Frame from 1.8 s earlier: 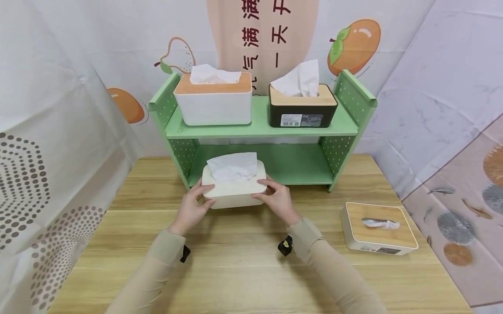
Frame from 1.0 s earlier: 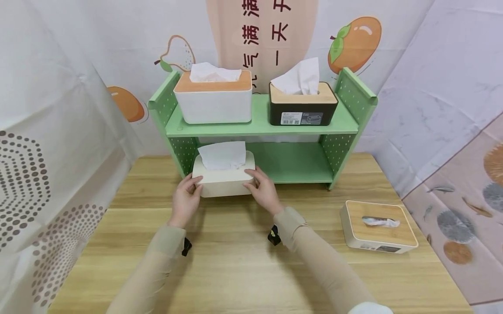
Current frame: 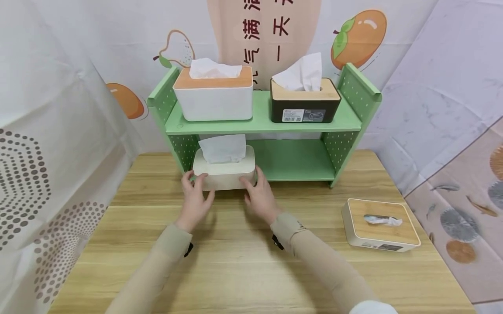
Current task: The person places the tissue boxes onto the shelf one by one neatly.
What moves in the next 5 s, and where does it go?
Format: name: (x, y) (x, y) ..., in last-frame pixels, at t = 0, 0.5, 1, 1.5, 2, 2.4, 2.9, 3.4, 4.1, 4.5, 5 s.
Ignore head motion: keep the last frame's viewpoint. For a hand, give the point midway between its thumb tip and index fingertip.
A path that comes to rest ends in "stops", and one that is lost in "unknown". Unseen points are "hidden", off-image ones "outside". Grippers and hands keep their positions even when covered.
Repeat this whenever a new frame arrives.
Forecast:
cream tissue box: (225, 168) (224, 167) (223, 162) (221, 157) stops
left hand: (208, 183) (217, 191) (217, 185) (214, 178) (213, 174) unknown
right hand: (241, 187) (238, 188) (237, 189) (230, 189) (230, 187) (235, 188) (239, 188) (249, 192) (267, 200) (294, 203) (345, 201)

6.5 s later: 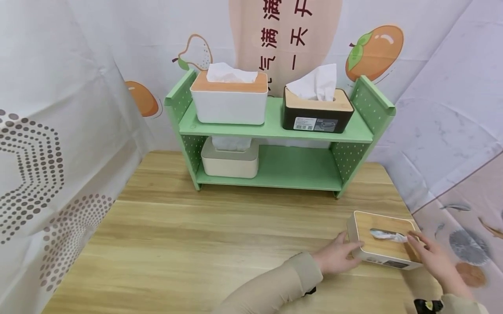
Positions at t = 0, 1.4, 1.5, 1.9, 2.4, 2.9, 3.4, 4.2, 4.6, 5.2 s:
small white tissue box with bamboo lid: (384, 240) (381, 235) (380, 235) (375, 230) (362, 224) (341, 214) (324, 208) (309, 197) (305, 189) (304, 183)
left hand: (365, 254) (372, 255) (370, 253) (361, 244) (346, 233) (322, 224) (306, 217) (290, 209) (285, 200) (283, 195)
right hand: (414, 234) (407, 241) (405, 241) (401, 246) (387, 238) (364, 231) (346, 224) (328, 212) (324, 204) (321, 196)

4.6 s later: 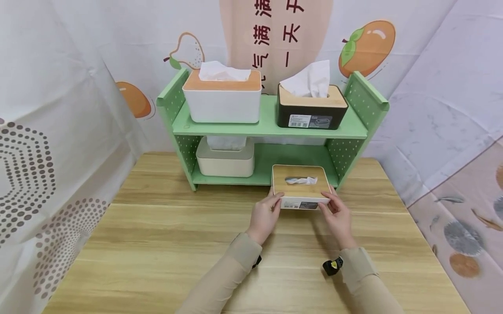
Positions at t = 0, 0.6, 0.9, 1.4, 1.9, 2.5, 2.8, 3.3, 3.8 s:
small white tissue box with bamboo lid: (301, 187) (300, 180) (300, 176) (301, 175) (301, 175) (300, 169) (299, 165) (299, 161) (299, 161)
left hand: (282, 198) (279, 193) (282, 188) (287, 195) (289, 197) (289, 197) (290, 195) (289, 191) (290, 190)
right hand: (320, 200) (317, 193) (317, 189) (318, 188) (314, 193) (308, 193) (307, 192) stops

